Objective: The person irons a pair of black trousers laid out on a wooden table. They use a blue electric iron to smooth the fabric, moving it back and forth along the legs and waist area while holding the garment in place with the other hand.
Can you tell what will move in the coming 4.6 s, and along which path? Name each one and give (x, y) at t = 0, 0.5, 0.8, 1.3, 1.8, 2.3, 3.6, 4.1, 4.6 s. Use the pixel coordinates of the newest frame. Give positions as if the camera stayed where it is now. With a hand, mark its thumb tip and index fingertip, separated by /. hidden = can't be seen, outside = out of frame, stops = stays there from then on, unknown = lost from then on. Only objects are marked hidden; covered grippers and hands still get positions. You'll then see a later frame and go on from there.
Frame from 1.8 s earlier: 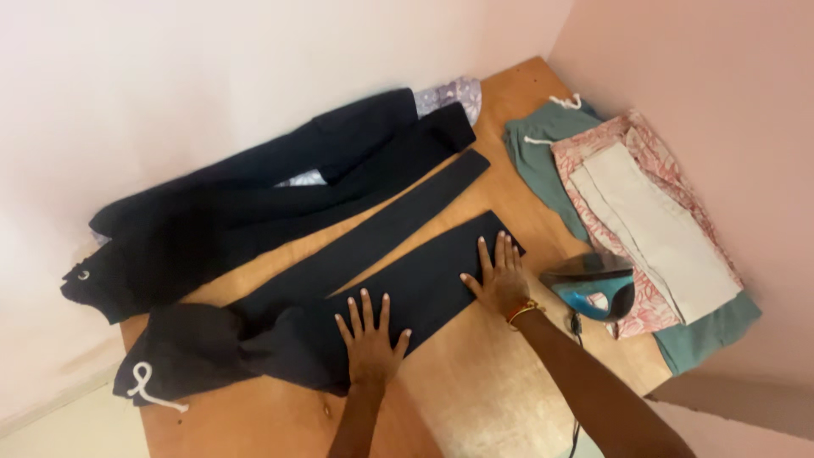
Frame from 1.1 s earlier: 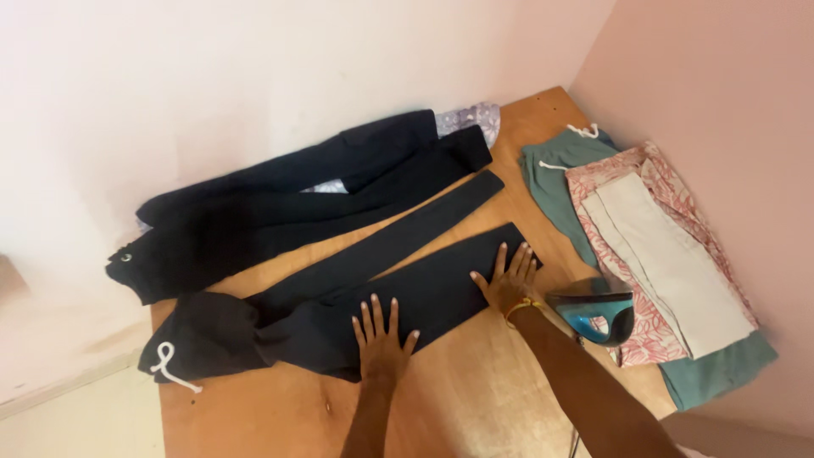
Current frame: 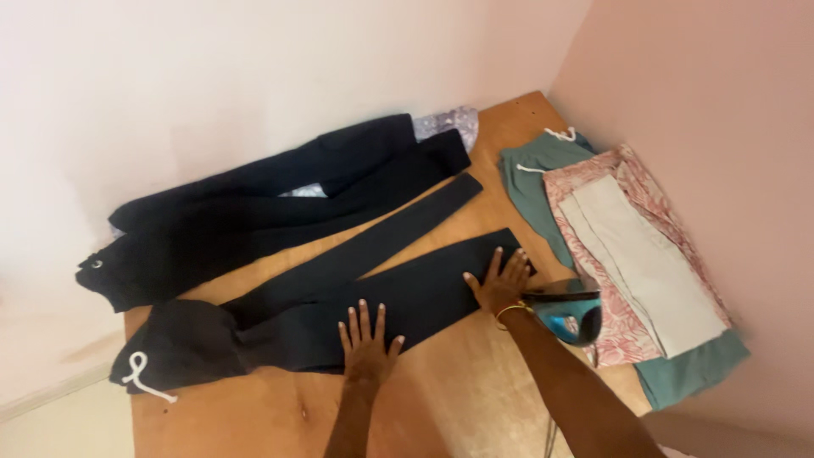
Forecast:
black trousers with white drawstring: (299, 328) (301, 329) (297, 334) (297, 334) (300, 332) (309, 332) (297, 331) (287, 352) (287, 355)
blue electric iron: (567, 314) (564, 310) (580, 283) (588, 269) stops
left hand: (401, 338)/(379, 306) (399, 336)/(377, 306) (397, 339)/(375, 309) (384, 342)/(368, 315) (222, 377)/(208, 389) (160, 383)/(144, 384) (136, 447)/(129, 449) (133, 447)/(116, 443) outside/(122, 457)
right hand: (466, 273)/(500, 245) (560, 341)/(576, 325) (571, 305)/(576, 299) (586, 303)/(609, 294) (371, 346)/(371, 313) (446, 297)/(451, 263) (364, 360)/(356, 348) (313, 347)/(307, 337) (389, 367)/(386, 359)

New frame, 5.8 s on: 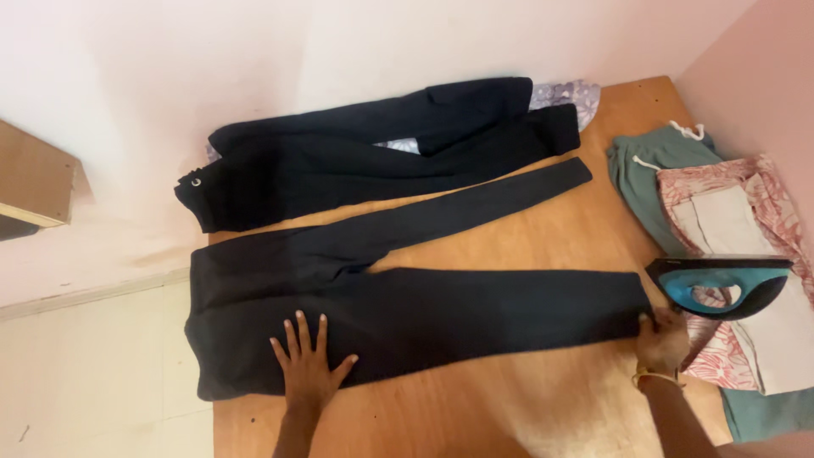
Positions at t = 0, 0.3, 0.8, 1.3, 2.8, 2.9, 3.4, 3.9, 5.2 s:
left hand: (355, 354)/(320, 315) (369, 360)/(335, 320) (431, 324)/(412, 287) (481, 317)/(470, 278) (391, 349)/(351, 325) (391, 352)/(351, 328) (336, 375)/(292, 346) (341, 407)/(284, 376) (310, 379)/(272, 348)
right hand: (644, 307)/(662, 304) (510, 311)/(537, 288) (480, 297)/(505, 267) (527, 295)/(542, 259) (413, 343)/(411, 302) (413, 346)/(412, 303) (355, 369)/(346, 325) (363, 366)/(356, 323) (585, 305)/(604, 274)

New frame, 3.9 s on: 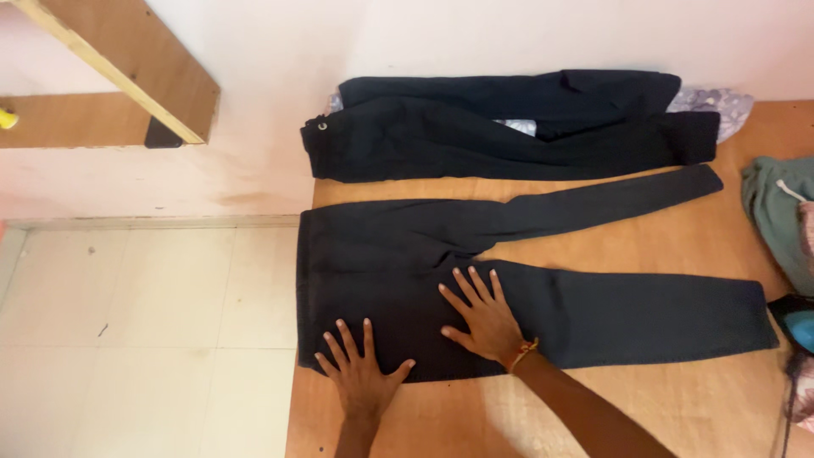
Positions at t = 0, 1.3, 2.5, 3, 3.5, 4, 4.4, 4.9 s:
blue electric iron: (797, 321) (797, 321) outside (641, 366) (630, 342) stops
pink leaf-patterned garment: (808, 248) (808, 248) (808, 248) (808, 248) (808, 248) outside outside outside
green drawstring trousers: (777, 207) (777, 207) (777, 207) (777, 207) (777, 207) (777, 207) (777, 207) (804, 196)
left hand: (412, 365)/(362, 322) (384, 331)/(355, 293) (460, 345)/(447, 310) (571, 338)/(569, 301) (566, 342)/(566, 305) stops
right hand: (443, 330)/(443, 287) (682, 325)/(712, 297) outside (643, 327)/(649, 356) (738, 322)/(755, 314) outside (802, 306)/outside (813, 276)/outside

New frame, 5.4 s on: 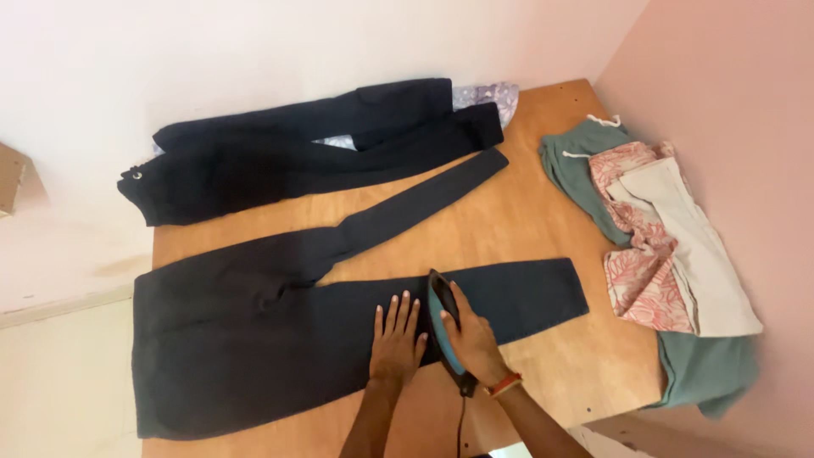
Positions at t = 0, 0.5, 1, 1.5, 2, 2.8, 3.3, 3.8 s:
blue electric iron: (454, 331) (478, 337) (515, 320) (540, 313) (557, 305) (543, 308) (443, 342) (411, 333)
left hand: (425, 334)/(415, 301) (436, 338)/(430, 302) (460, 320)/(452, 289) (459, 323)/(451, 290) (459, 322)/(451, 289) (362, 366)/(346, 333) (366, 373)/(344, 336) (364, 374)/(342, 338)
right hand: (445, 313)/(457, 283) (472, 312)/(483, 287) (513, 296)/(523, 272) (542, 293)/(553, 271) (557, 284)/(569, 262) (539, 289)/(547, 268) (433, 325)/(442, 295) (402, 317)/(409, 288)

